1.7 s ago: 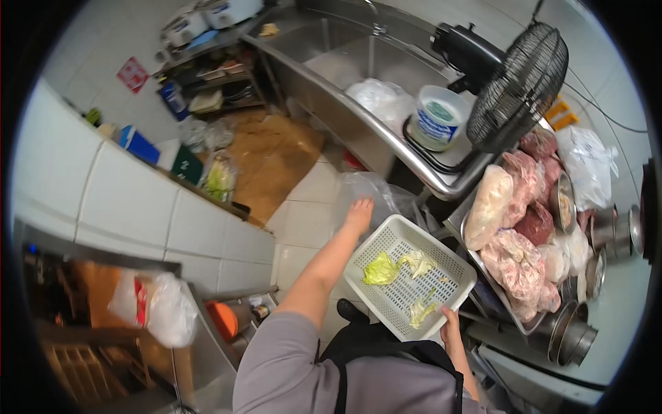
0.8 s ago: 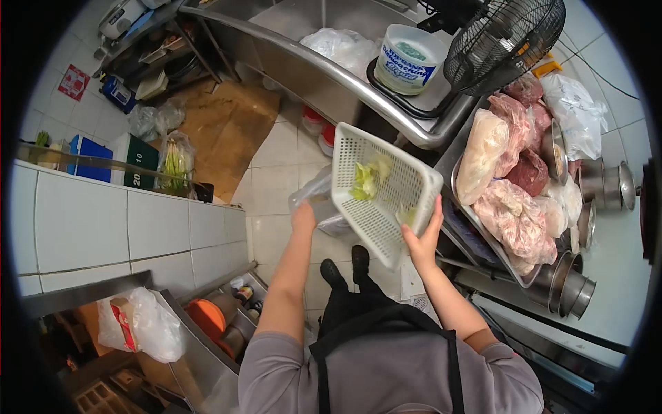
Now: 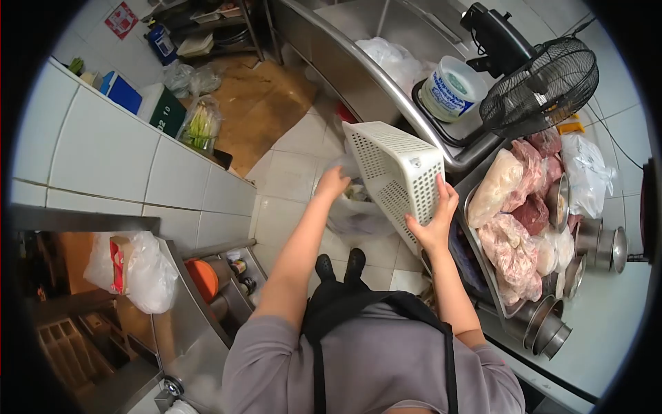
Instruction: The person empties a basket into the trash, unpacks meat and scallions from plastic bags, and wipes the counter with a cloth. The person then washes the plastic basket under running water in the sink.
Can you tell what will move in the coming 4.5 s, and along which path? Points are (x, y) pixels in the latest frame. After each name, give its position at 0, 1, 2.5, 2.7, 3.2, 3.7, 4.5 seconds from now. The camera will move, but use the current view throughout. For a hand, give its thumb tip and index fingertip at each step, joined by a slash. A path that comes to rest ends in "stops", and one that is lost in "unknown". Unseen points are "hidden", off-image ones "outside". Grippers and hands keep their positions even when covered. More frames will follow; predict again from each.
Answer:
white perforated plastic basket: (395, 182) (262, 39) outside stops
translucent trash bag: (357, 205) (341, 155) stops
large clear plastic bag: (391, 62) (391, 62) (396, 19) (391, 0) (376, 11) (366, 17) (366, 12)
left hand: (348, 181)/(339, 167) (219, 65)/(229, 59) outside outside outside outside outside
right hand: (411, 216)/(440, 176) (288, 51)/(296, 42) outside outside (403, 4)/(407, 11) (373, 38)/(374, 41) (377, 38)/(378, 39)

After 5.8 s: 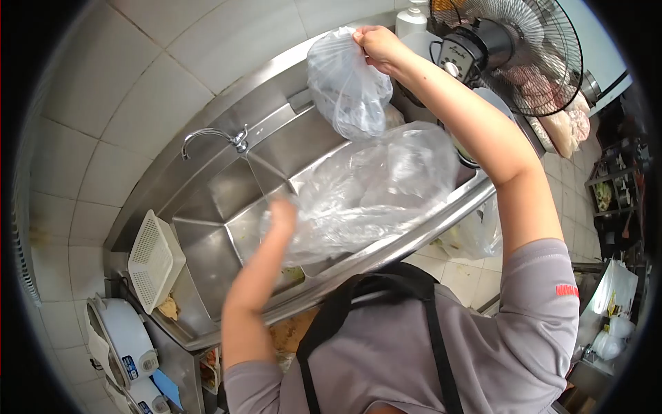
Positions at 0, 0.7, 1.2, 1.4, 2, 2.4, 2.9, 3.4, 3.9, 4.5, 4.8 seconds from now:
translucent trash bag: (474, 234) (474, 234) (474, 234) (474, 234) (474, 234) (474, 234) (474, 234) (477, 222) (480, 210) (495, 202) (507, 196)
large clear plastic bag: (367, 195) (250, 188) (248, 195) (267, 188) (307, 166) (569, 262) (588, 241) (548, 194) (494, 211) (504, 197) hidden
small bluish plastic bag of meat: (349, 85) (409, 151) (400, 165) stops
left hand: (284, 211)/(280, 208) (123, 192)/(122, 190) (142, 210)/(136, 195) (225, 201)/(212, 190) (234, 211)/(231, 203) (397, 250)/(400, 242) (456, 265)/(461, 254) (460, 237)/(468, 229) (467, 232)/(468, 231) (493, 215)/(491, 215) (499, 207)/(499, 206)
right hand: (350, 34)/(350, 40) (409, 112)/(408, 108) (325, 182)/(320, 179) (287, 185)/(278, 186) (376, 128)/(370, 90) (613, 284)/(627, 266) (589, 274)/(598, 266) (546, 232)/(552, 225) (486, 229)/(488, 220) (507, 212)/(510, 208) (532, 201)/(534, 212)

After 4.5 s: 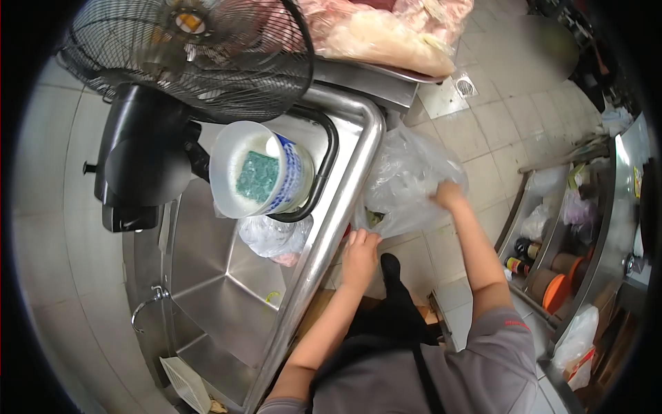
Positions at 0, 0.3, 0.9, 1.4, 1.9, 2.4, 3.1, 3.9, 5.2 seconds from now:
translucent trash bag: (405, 183) (399, 189) (362, 282) stops
pale green lettuce leaves: (261, 337) (261, 337) (261, 337) (261, 337) (261, 337) (261, 337) (264, 351) (265, 359) (419, 402)
small green vegetable scrap: (272, 298) (272, 298) (272, 298) (272, 298) (243, 303) (209, 308) hidden hidden hidden
left hand: (377, 242)/(377, 240) (368, 240)/(367, 240) (256, 391)/(252, 383) outside (229, 412)/(230, 412) (229, 412)/(230, 411) (231, 413)/(233, 413) (230, 413)/(231, 413) outside
right hand: (421, 195)/(428, 181) (430, 186)/(446, 194) (368, 242)/(371, 234) (193, 371)/(195, 367) (240, 282)/(244, 276) (207, 305)/(207, 305) (269, 357)/(263, 342) (268, 362)/(264, 353) outside

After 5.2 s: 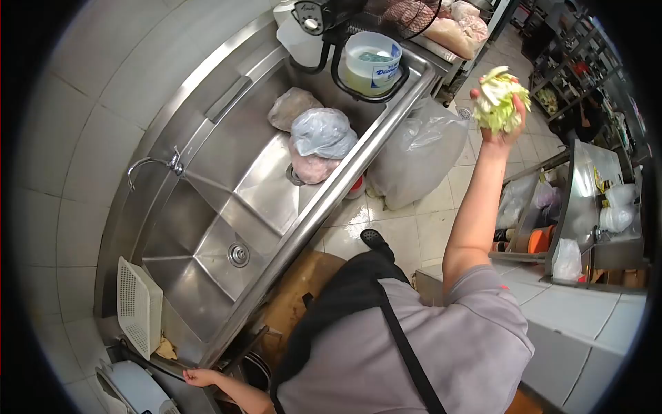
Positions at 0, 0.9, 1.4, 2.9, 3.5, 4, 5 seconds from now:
white perforated plastic basket: (139, 307) (139, 307) (139, 307) (194, 254) hidden hidden hidden
bunch of scallions: (374, 360) (374, 360) (374, 360) (374, 360) (374, 360) (374, 360) (351, 344)
clear plastic vegetable bag: hidden (373, 359) (373, 359) (373, 359) (373, 359) (373, 359) (359, 351)
left hand: (185, 372)/(184, 371) (356, 370)/(358, 367) (381, 384)/(384, 380) (343, 402)/(345, 399) (386, 368)/(389, 363) (368, 370)/(365, 372) (336, 358)/(339, 359)
right hand: (518, 98)/(511, 81) (410, 112)/(416, 112) (198, 311)/(184, 296) (201, 282)/(202, 276) outside (362, 358)/(364, 359) (324, 348)/(323, 347)

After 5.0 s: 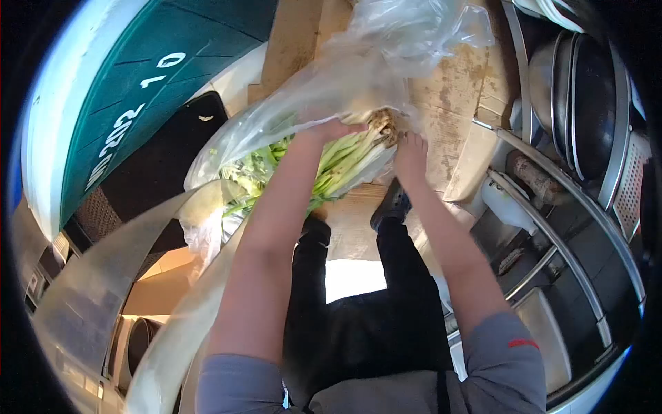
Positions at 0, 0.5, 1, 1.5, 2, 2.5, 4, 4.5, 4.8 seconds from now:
bunch of scallions: (331, 160) (334, 160) (322, 202) hidden hidden hidden (616, 319) (616, 319) hidden
left hand: (367, 132)/(347, 102) (360, 165)/(351, 129) (334, 248)/(325, 182) unknown
right hand: (400, 146)/(401, 139) (357, 166)/(362, 154) (321, 246)/(329, 201) unknown

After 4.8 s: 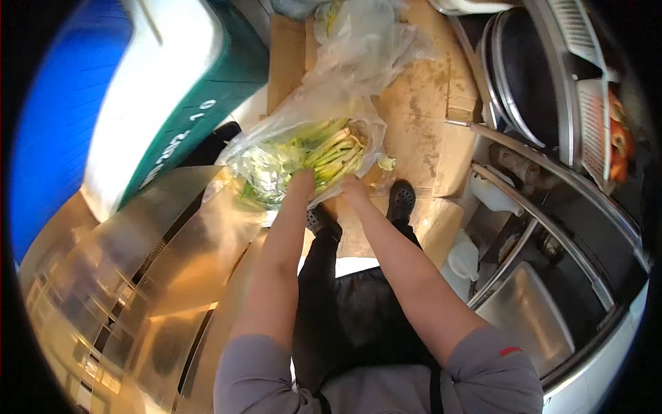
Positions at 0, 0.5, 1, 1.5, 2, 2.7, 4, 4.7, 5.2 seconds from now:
bunch of scallions: (321, 155) (324, 155) (325, 152) (324, 157) (312, 147) (319, 148) (319, 133) (325, 140) (320, 139)
clear plastic vegetable bag: (300, 155) (305, 150) (307, 148) (310, 147) (303, 141) (312, 141) (304, 128) (306, 134) (309, 133)
left hand: (310, 178)/(311, 174) (331, 145)/(316, 128) (331, 149)/(322, 124) (338, 149)/(322, 135) (323, 153)/(313, 123) (327, 142)/(318, 129) (351, 145)/(339, 115) (328, 131)/(311, 108) (346, 139)/(329, 106)
right hand: (340, 183)/(340, 179) (346, 174)/(348, 171) (346, 168)/(347, 167) (350, 162)/(348, 161) (342, 133)/(332, 139) (382, 119)/(385, 124) (370, 120)/(370, 124) (360, 117)/(355, 118) (359, 140)/(367, 117)

